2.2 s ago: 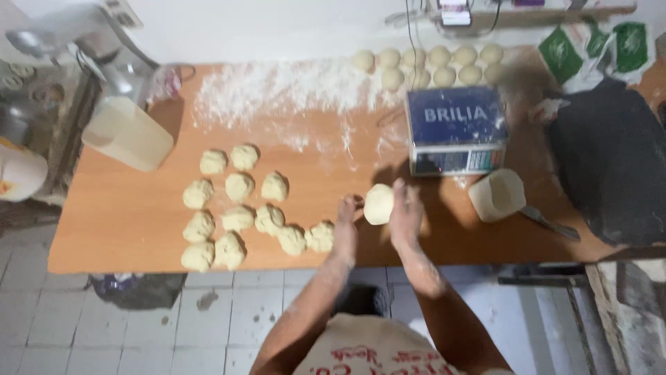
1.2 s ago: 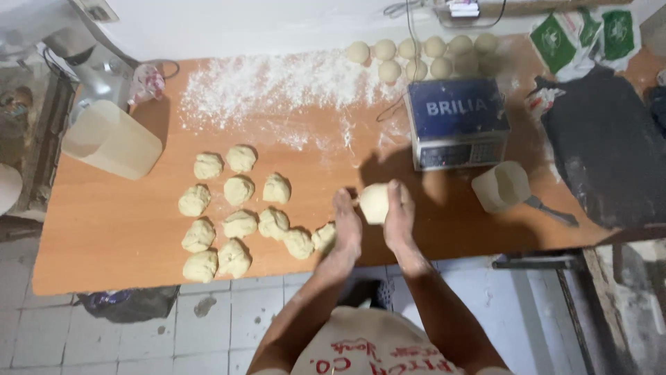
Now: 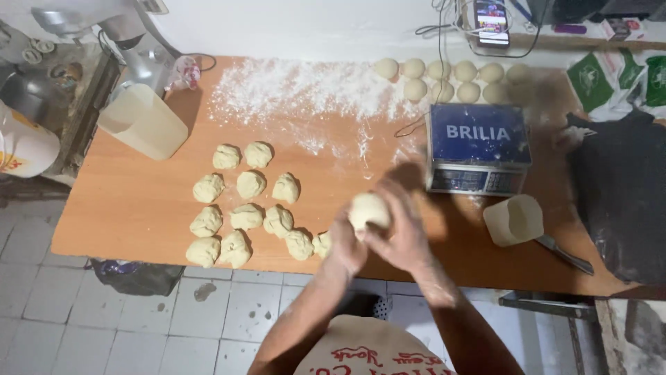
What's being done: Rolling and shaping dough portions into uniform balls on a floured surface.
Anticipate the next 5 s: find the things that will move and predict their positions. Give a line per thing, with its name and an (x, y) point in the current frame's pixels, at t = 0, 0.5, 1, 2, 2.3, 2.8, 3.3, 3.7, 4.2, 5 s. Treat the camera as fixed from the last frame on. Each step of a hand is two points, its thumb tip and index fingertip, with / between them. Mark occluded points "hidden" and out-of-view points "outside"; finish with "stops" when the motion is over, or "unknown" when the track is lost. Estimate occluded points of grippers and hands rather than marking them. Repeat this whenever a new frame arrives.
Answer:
dough ball: (368, 214) (391, 210) (396, 218) (425, 215) (403, 216) (356, 215) (352, 229) (393, 234) (415, 246) (430, 229)
left hand: (355, 200)/(368, 197) (353, 186)/(387, 178) (364, 174)/(396, 159) (376, 185)/(415, 171) (354, 180)/(393, 166) (308, 177)/(353, 159) (321, 182)/(368, 169) (348, 189)/(392, 171) (384, 205)/(428, 189) (389, 191)/(420, 184)
right hand: (364, 222)/(377, 187) (361, 214)/(399, 175) (371, 250)/(404, 192) (390, 239)/(419, 186) (371, 239)/(396, 186) (333, 248)/(360, 193) (332, 254)/(364, 201) (365, 264)/(394, 210) (388, 283)/(411, 214) (396, 261)/(421, 203)

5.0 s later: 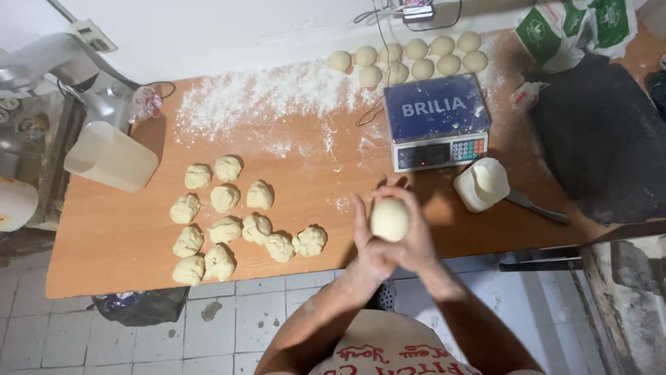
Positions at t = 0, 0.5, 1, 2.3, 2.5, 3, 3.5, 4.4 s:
dough ball: (389, 219) (348, 229) (308, 228) (333, 232) (313, 240) (299, 231) (310, 217) (350, 163)
left hand: (342, 189)/(377, 177) (296, 192)/(335, 173) (277, 184)/(315, 167) (292, 203)/(331, 182) (276, 203)/(311, 180) (272, 196)/(302, 183) (271, 193)/(292, 185) (298, 165)/(307, 156)
right hand: (360, 256)/(377, 195) (326, 261)/(344, 200) (275, 267)/(299, 202) (300, 265)/(322, 206) (286, 270)/(304, 214) (271, 275)/(287, 211) (290, 233)/(303, 195) (343, 162)/(349, 148)

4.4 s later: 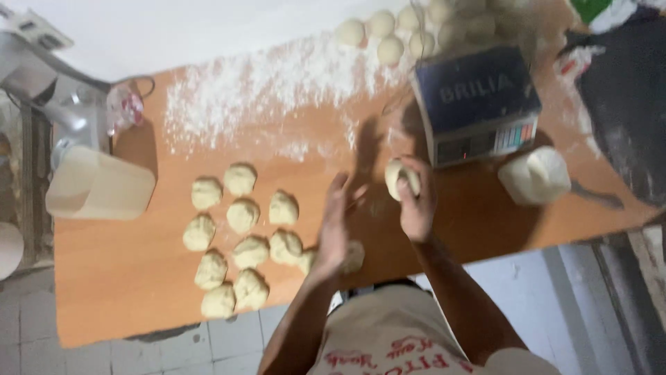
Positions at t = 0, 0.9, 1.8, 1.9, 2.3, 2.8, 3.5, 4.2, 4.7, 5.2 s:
dough ball: (402, 180) (352, 102) (372, 43) (364, 41) stops
dough ball: (352, 256) (352, 256) (352, 256) (352, 256) (352, 256) (355, 243) (383, 265) (460, 269) (480, 264) (465, 260)
left hand: (341, 190)/(342, 168) (361, 108)/(350, 110) (371, 72)/(370, 46) (368, 74)/(367, 58) (334, 227)/(333, 222) (321, 282)/(320, 280) (385, 267)/(375, 252) (458, 251)/(443, 247) (474, 242)/(474, 241) (463, 248)/(468, 237)
right hand: (394, 180)/(396, 158) (374, 138)/(379, 112) (398, 177)/(402, 157) (392, 183)/(393, 165) (345, 226)/(345, 214) (352, 258)/(359, 244) (393, 248)/(392, 242) (468, 244)/(461, 225) (488, 235)/(485, 221) (459, 227)/(457, 224)

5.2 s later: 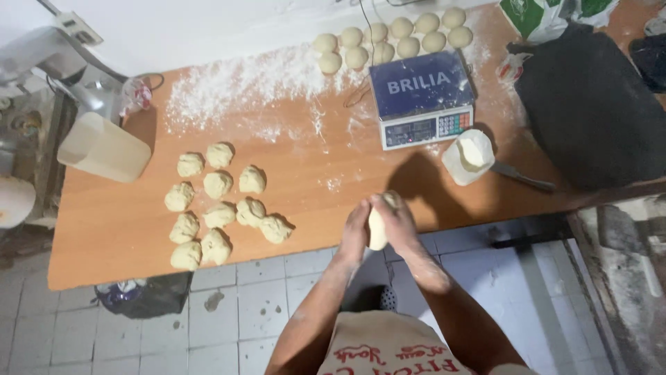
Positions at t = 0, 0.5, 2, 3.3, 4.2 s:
dough ball: (378, 226) (340, 219) (370, 216) (292, 210) (308, 185)
left hand: (366, 206)/(379, 205) (319, 186)/(340, 197) (345, 195)/(360, 206) (269, 190)/(293, 188) (248, 143)/(286, 129)
right hand: (372, 196)/(379, 201) (337, 192)/(345, 187) (370, 193)/(378, 192) (276, 206)/(289, 177) (281, 211)/(308, 157)

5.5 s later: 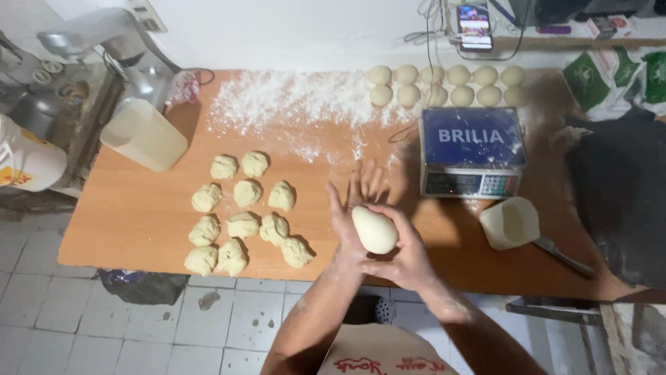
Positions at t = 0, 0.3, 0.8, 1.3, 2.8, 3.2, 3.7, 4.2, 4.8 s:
dough ball: (374, 229) (367, 233) (335, 227) (333, 234) (378, 187) (373, 184) (355, 92) (368, 61) (358, 63)
left hand: (329, 181)/(363, 163) (314, 193)/(349, 174) (281, 187)/(316, 171) (269, 194)/(311, 174) (322, 200)/(326, 203) (347, 227)/(344, 221) (361, 96)/(351, 94) (369, 74)/(366, 63) (345, 133)/(344, 127)
right hand: (354, 264)/(372, 201) (340, 267)/(357, 206) (298, 268)/(322, 204) (281, 264)/(307, 205) (366, 216)/(399, 184) (363, 190)/(373, 177) (369, 186)/(373, 175) (374, 193)/(377, 185) (369, 191)/(372, 188)

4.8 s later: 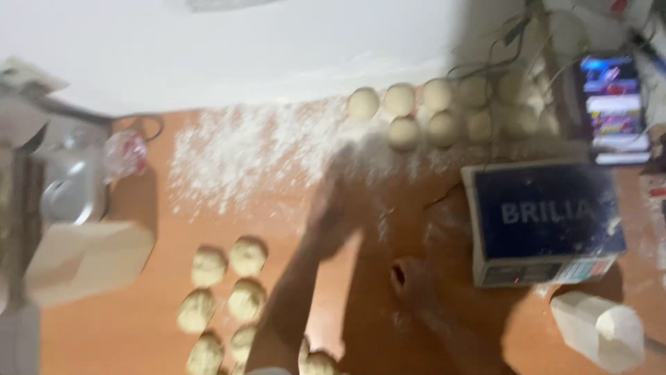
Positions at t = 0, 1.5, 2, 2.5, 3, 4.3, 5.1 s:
dough ball: hidden (377, 366) outside outside outside outside outside
left hand: (346, 192)/(343, 179) (357, 347)/(366, 347) outside/(403, 367) outside outside outside outside/(353, 367)
right hand: (386, 267)/(389, 258) (383, 335)/(381, 319) (408, 363)/(409, 326) outside/(415, 347) outside/(410, 359) outside outside/(390, 369)

